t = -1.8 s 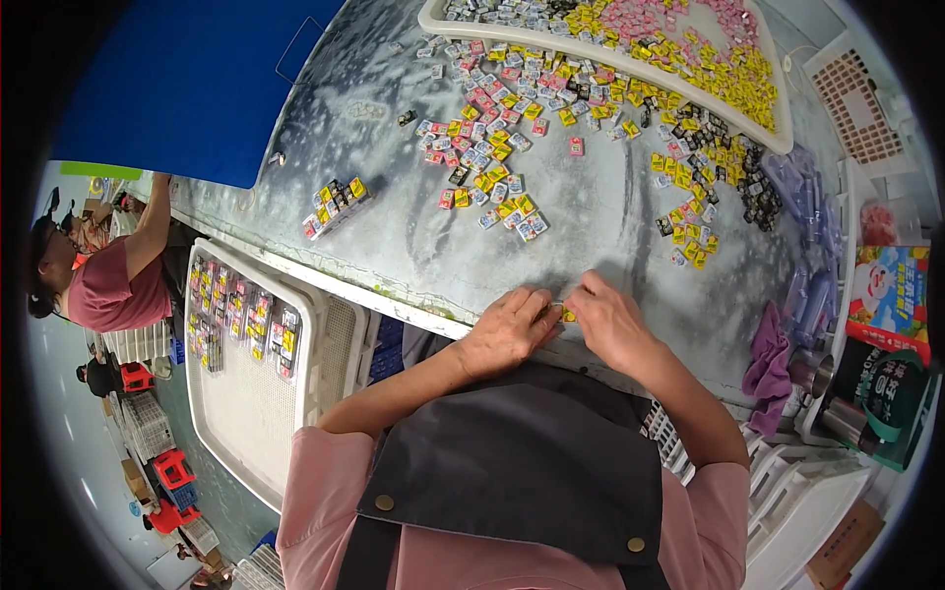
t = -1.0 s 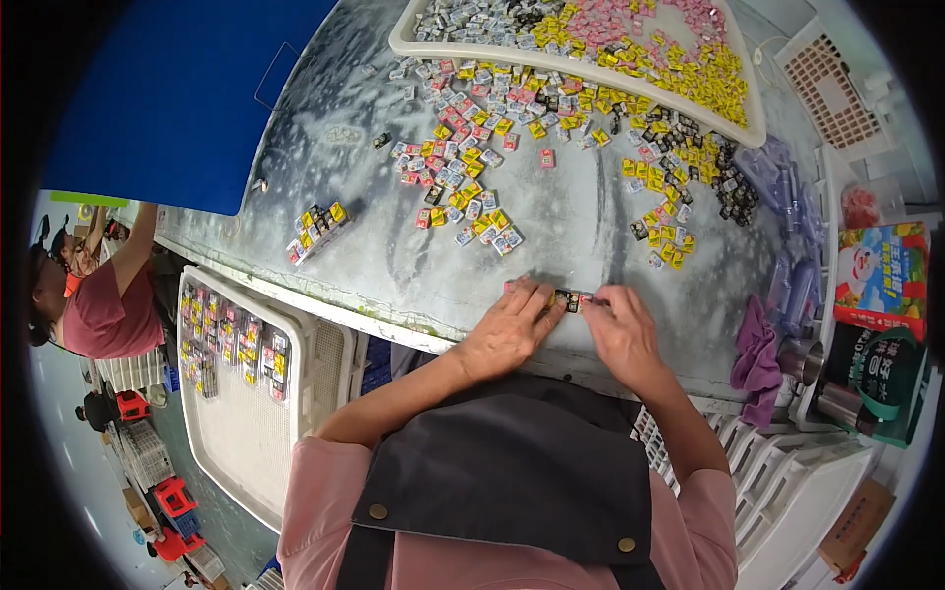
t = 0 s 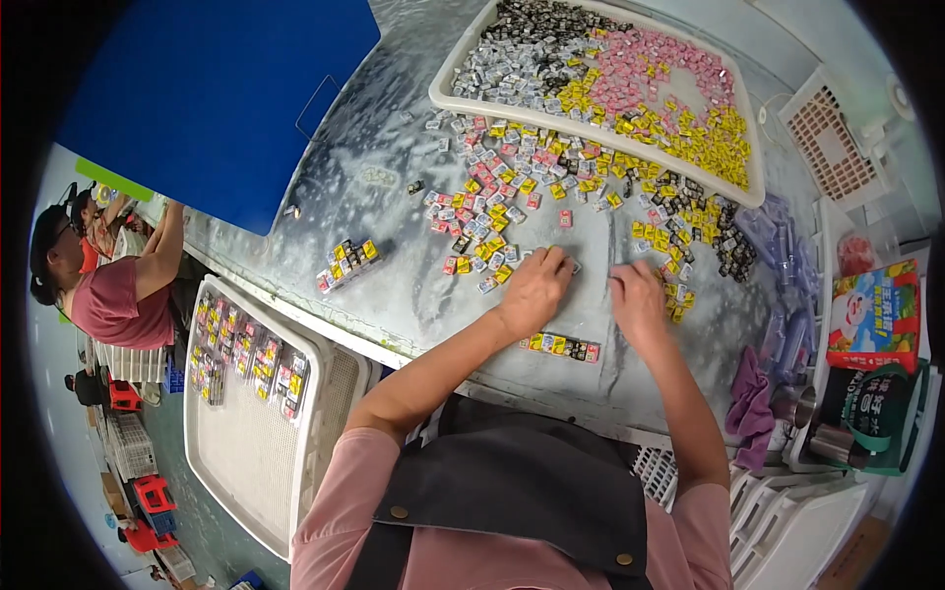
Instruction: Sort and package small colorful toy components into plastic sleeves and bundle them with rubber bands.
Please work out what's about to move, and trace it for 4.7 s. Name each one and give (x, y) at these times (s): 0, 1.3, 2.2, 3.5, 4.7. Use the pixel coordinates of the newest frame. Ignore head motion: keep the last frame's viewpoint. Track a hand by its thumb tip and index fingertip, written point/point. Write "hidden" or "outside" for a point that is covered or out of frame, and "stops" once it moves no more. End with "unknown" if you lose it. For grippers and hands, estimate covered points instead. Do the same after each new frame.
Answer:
small black toy piece: hidden (571, 269) (583, 272) (561, 329) hidden
left hand: (557, 285)/(568, 265) (555, 266)/(558, 246) (554, 273)/(567, 251) (548, 339)/(561, 321) (500, 341)/(507, 313)
right hand: (618, 283)/(618, 273) (588, 279)/(574, 259) (588, 283)/(590, 266) (566, 340)/(564, 320) (531, 385)/(544, 321)

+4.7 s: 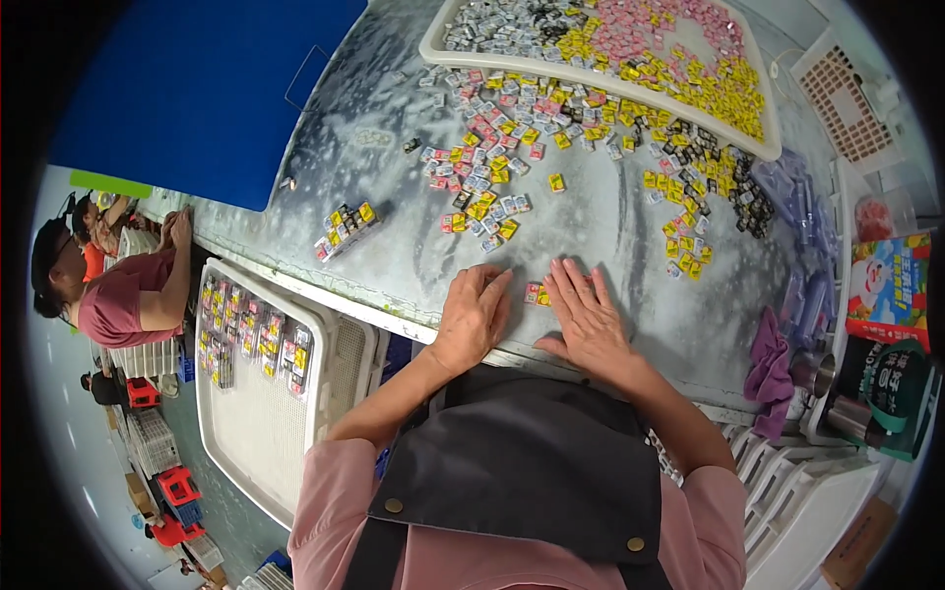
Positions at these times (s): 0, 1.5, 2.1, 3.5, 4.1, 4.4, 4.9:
clear blister pack filled with colorful pieces: (561, 296) (570, 295) (396, 225) (356, 221) (351, 224) (323, 214) (290, 283)
stack of filled blister packs: (347, 230) (347, 230) (347, 230) (355, 237) (351, 242) (327, 235) (295, 301)
left hand: (504, 301)/(510, 271) (528, 288)/(522, 297) (352, 249)/(359, 254) (321, 233)/(336, 244) (315, 240)/(328, 241) (288, 231)/(305, 235) (264, 306)/(281, 308)
right hand: (540, 346)/(551, 277) (613, 302)/(618, 312) (441, 201)/(451, 206) (367, 197)/(394, 213) (363, 201)/(388, 212) (332, 190)/(358, 198) (292, 250)/(319, 250)

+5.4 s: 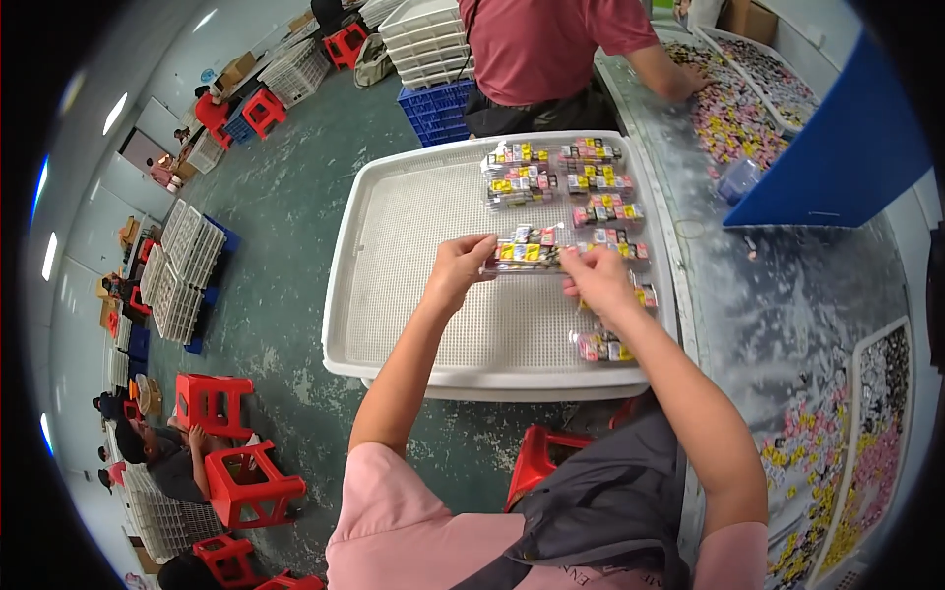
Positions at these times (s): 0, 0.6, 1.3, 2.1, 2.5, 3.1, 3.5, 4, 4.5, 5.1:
clear blister pack filled with colorful pieces: (529, 249) (517, 229) (520, 224) (527, 221) (529, 215) (528, 207) (551, 228) (589, 264) stops
stack of filled blister packs: (529, 263) (517, 239) (522, 234) (528, 230) (529, 223) (528, 214) (551, 237) (589, 278) stops
left hand: (493, 236)/(498, 241) (485, 222)/(489, 226) (492, 235)/(475, 224) (514, 249)/(490, 217) (557, 238)/(551, 201) (540, 244)/(552, 206) (517, 235)/(534, 211) (719, 397)/(755, 384) (752, 461)/(777, 443) unknown
right hand: (561, 248)/(571, 271) (538, 244)/(547, 248) (531, 249)/(548, 245) (533, 253)/(528, 259) (597, 391)/(583, 384) (665, 468)/(656, 461) (668, 484)/(658, 473) (701, 518)/(695, 505) outside outside

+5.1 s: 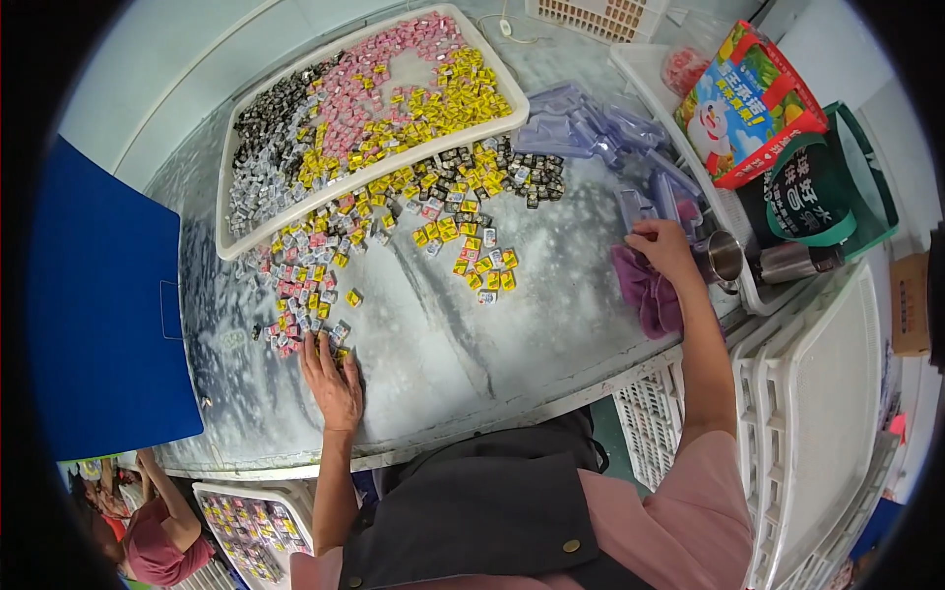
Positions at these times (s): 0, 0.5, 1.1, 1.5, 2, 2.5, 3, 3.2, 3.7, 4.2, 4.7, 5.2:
empty clear plastic blister pack: hidden hidden (656, 222) (441, 329) (402, 376) stops
right hand: (630, 240)/(636, 231) (645, 232)/(650, 228) (661, 227)/(662, 223) (476, 322)/(471, 318) (455, 247)/(459, 209) (424, 229)/(432, 192) (453, 229)/(465, 198) (481, 176)/(488, 158) (491, 157)/(514, 138) (481, 159)/(487, 151) (463, 207)/(465, 195) (553, 181)/(566, 164)

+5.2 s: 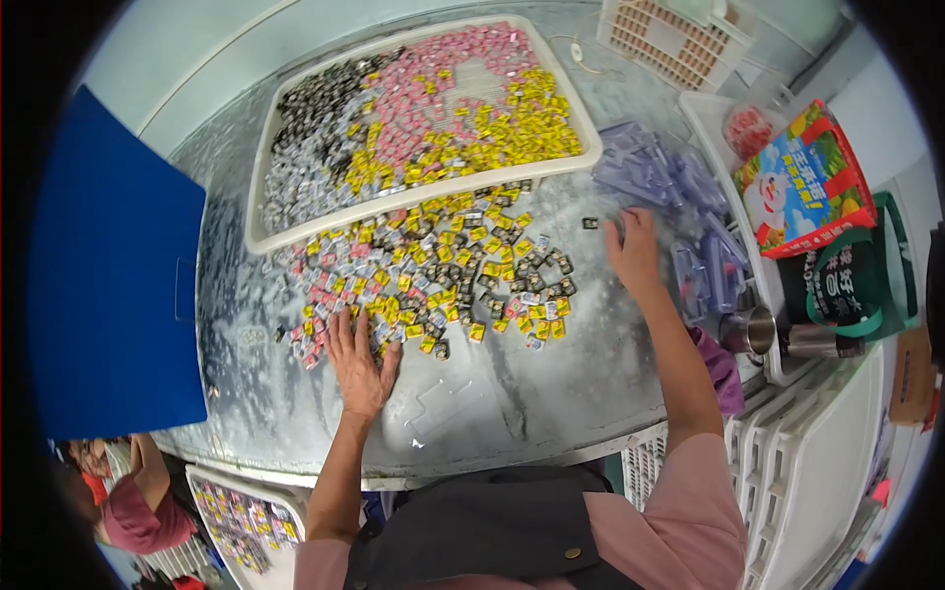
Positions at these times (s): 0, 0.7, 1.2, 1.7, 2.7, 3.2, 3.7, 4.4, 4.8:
handful of mixed yellow, white and pink pieces: hidden hidden hidden hidden hidden hidden (407, 171) (408, 182) (424, 227)
left hand: (394, 343)/(363, 314) (403, 342)/(362, 311) (361, 300)/(330, 287) (315, 196)/(290, 185) (336, 182)/(310, 184) (344, 168)/(325, 175) (377, 149)/(373, 168) (387, 146)/(401, 157) (383, 188)/(383, 195)
right hand: (607, 225)/(622, 209) (469, 304)/(477, 244) (449, 310)/(459, 254) (496, 131)/(503, 112) (436, 117)/(445, 115) (429, 123)/(454, 128) (417, 140)/(438, 145) (392, 144)/(397, 159) (422, 146)/(424, 148)

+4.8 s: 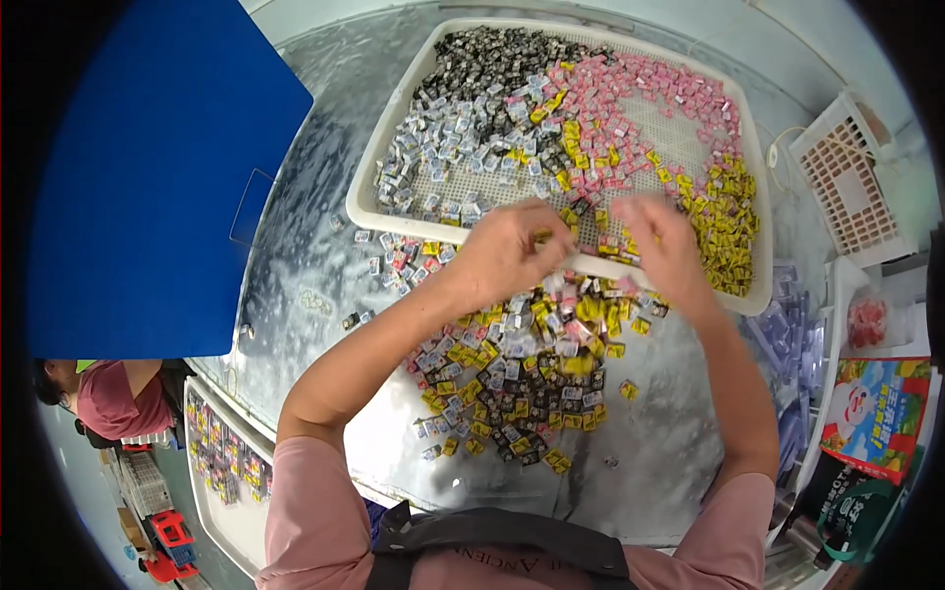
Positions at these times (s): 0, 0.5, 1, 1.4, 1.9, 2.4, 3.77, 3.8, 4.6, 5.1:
handful of mostly pink pieces: hidden hidden hidden (591, 205) (606, 212) (603, 214) (599, 241) (599, 241) (611, 341) (586, 379)
left hand: (566, 243)/(559, 244) (534, 204)/(512, 169) (558, 219)/(515, 166) (554, 209)/(525, 166) (592, 188)/(570, 171) (593, 176)/(568, 185) (600, 210)/(600, 214) (597, 210)/(602, 215) (585, 321)/(589, 312) (523, 391)/(530, 358)
right hand: (626, 211)/(621, 208) (591, 162)/(591, 154) (577, 115)/(580, 102) (623, 182)/(612, 171) (617, 178)/(635, 178) (608, 177)/(627, 189) (609, 204)/(620, 216) (608, 208)/(618, 220) (621, 283)/(615, 277) (615, 392)/(611, 370)

